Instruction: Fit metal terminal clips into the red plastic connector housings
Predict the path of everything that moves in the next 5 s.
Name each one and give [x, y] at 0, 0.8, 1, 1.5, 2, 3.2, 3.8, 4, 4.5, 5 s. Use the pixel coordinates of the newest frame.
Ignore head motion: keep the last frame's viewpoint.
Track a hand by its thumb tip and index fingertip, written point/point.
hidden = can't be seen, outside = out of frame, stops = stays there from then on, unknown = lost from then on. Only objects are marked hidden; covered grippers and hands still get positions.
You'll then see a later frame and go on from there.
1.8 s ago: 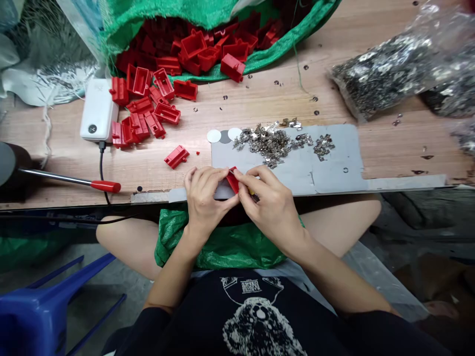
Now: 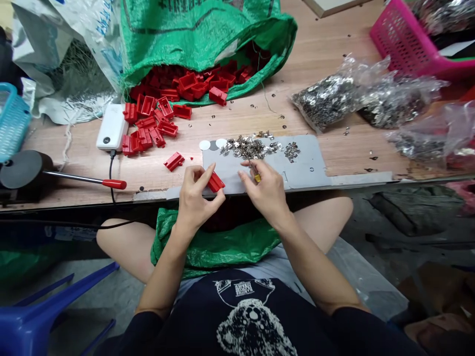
small yellow-handled screwdriver: [255, 175] [245, 146] [248, 153] [240, 181] [233, 185] [222, 186] [239, 188] [236, 191] [242, 196] [236, 190]
left hand: [220, 187]/[219, 164] [225, 191]/[219, 169] [222, 181]/[217, 170] [222, 190]/[217, 161] [219, 188]/[217, 164] [219, 186]/[219, 168] [225, 185]/[224, 185] [225, 185]/[221, 187] [225, 187]/[225, 188] [226, 185]/[225, 176]
right hand: [241, 171]/[239, 166] [228, 152]/[234, 155] [233, 157]/[241, 161] [230, 182]/[230, 183] [225, 187]/[223, 187] [225, 187]/[222, 191] [237, 191]/[233, 186] [234, 193]/[230, 189] stops

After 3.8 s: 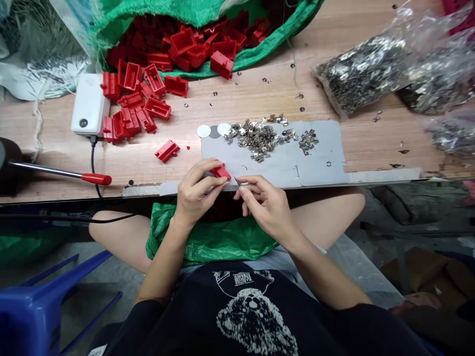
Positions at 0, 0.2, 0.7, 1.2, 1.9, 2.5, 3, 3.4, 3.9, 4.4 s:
red plastic connector housing: [221, 173] [222, 172] [221, 171] [222, 173] [221, 174] [220, 174] [226, 211] hidden hidden hidden
red plastic connector housing: [167, 151] [167, 151] [167, 151] [167, 151] [167, 151] [167, 151] [167, 151] [169, 149] [216, 160] [220, 174]
small yellow-handled screwdriver: [242, 186] [238, 189] [246, 195] [239, 187] [236, 191] [235, 189] [284, 203] [338, 168] [320, 148] [314, 136]
left hand: [226, 182]/[225, 182] [226, 182]/[222, 184] [225, 183]/[226, 184] [227, 181]/[226, 172] [225, 182]/[227, 175] [225, 184]/[229, 178] [225, 220]/[233, 219] [181, 161]/[172, 138] [219, 170]/[219, 167] [229, 185]/[221, 184]
right hand: [240, 190]/[236, 183] [237, 192]/[231, 186] [234, 191]/[229, 184] [236, 190]/[231, 185] [235, 191]/[229, 187] [235, 189]/[231, 189] [280, 184]/[275, 179] [325, 160]/[325, 158] [308, 150]/[301, 141] [302, 135]/[298, 135]

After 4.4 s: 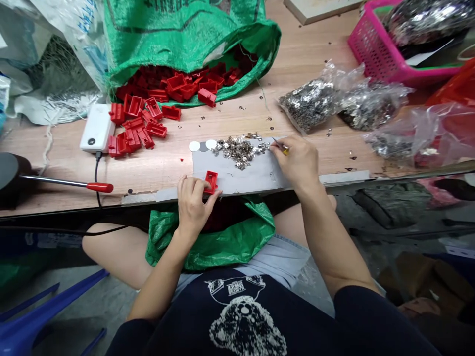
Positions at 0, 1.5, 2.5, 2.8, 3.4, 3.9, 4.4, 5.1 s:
red plastic connector housing: [211, 182] [212, 183] [214, 183] [214, 183] [213, 184] [213, 183] [201, 184] [214, 182]
small yellow-handled screwdriver: [283, 148] [223, 175] [233, 178] [232, 180] [229, 185] [226, 188] [224, 148] [209, 141]
left hand: [218, 190]/[211, 188] [215, 193]/[199, 162] [216, 193]/[203, 165] [218, 191]/[209, 173] [216, 189]/[209, 174] [216, 191]/[200, 169] [201, 191]/[203, 164] [219, 188]/[207, 170]
right hand: [274, 148]/[271, 148] [216, 176]/[211, 177] [221, 176]/[211, 168] [220, 186]/[208, 173] [217, 183]/[206, 175] [222, 182]/[212, 175] [218, 149]/[218, 153] [213, 146]/[211, 143]

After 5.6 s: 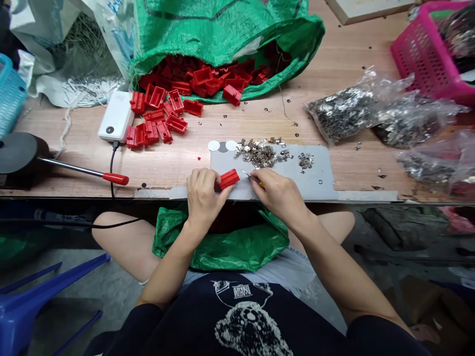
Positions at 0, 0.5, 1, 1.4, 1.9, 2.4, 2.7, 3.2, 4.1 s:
small yellow-handled screwdriver: [258, 181] [266, 177] [236, 182] [241, 186] [240, 194] [246, 201] [241, 194] [244, 202] [245, 202]
left hand: [232, 182]/[220, 183] [236, 189]/[219, 180] [224, 186]/[220, 166] [226, 187]/[224, 173] [230, 186]/[228, 188] [229, 185]/[228, 190] [229, 186]/[232, 180] stops
right hand: [254, 180]/[249, 178] [252, 179]/[252, 181] [230, 186]/[227, 186] [232, 187]/[229, 181] [238, 196]/[233, 190] [238, 194]/[232, 189] [238, 194]/[232, 189] [236, 196]/[229, 194] [236, 194]/[231, 191]

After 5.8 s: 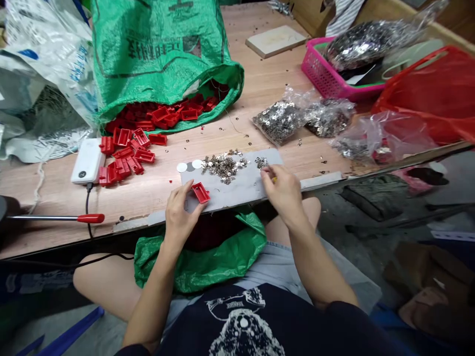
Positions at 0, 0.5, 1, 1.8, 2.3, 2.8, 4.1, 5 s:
small yellow-handled screwdriver: [272, 176] [273, 169] [213, 185] [209, 188] hidden hidden [220, 182] [226, 189]
left hand: [204, 202]/[193, 180] [207, 206]/[191, 182] [206, 205]/[189, 183] [205, 204]/[190, 184] [209, 204]/[197, 187] [208, 203]/[198, 189] [199, 203]/[189, 186] [206, 206]/[199, 194]
right hand: [260, 174]/[257, 176] [262, 171]/[262, 171] [204, 185]/[199, 183] [205, 189]/[199, 191] [211, 193]/[201, 182] [208, 197]/[199, 189] [219, 187]/[213, 179] [222, 190]/[215, 189]

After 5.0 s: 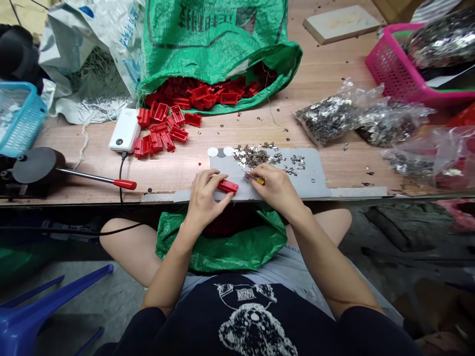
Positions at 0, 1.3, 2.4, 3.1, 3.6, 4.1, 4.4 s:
red plastic connector housing: [228, 186] [233, 181] stops
small yellow-handled screwdriver: [256, 178] [249, 187] [250, 195] [252, 203] stops
left hand: [232, 192]/[228, 178] [235, 188]/[234, 166] [240, 189]/[238, 188] stops
right hand: [252, 178]/[244, 177] [240, 187]/[232, 180] [252, 199]/[244, 189] [247, 199]/[241, 193] [248, 200]/[243, 194] [246, 200]/[238, 198] [247, 200]/[243, 196]

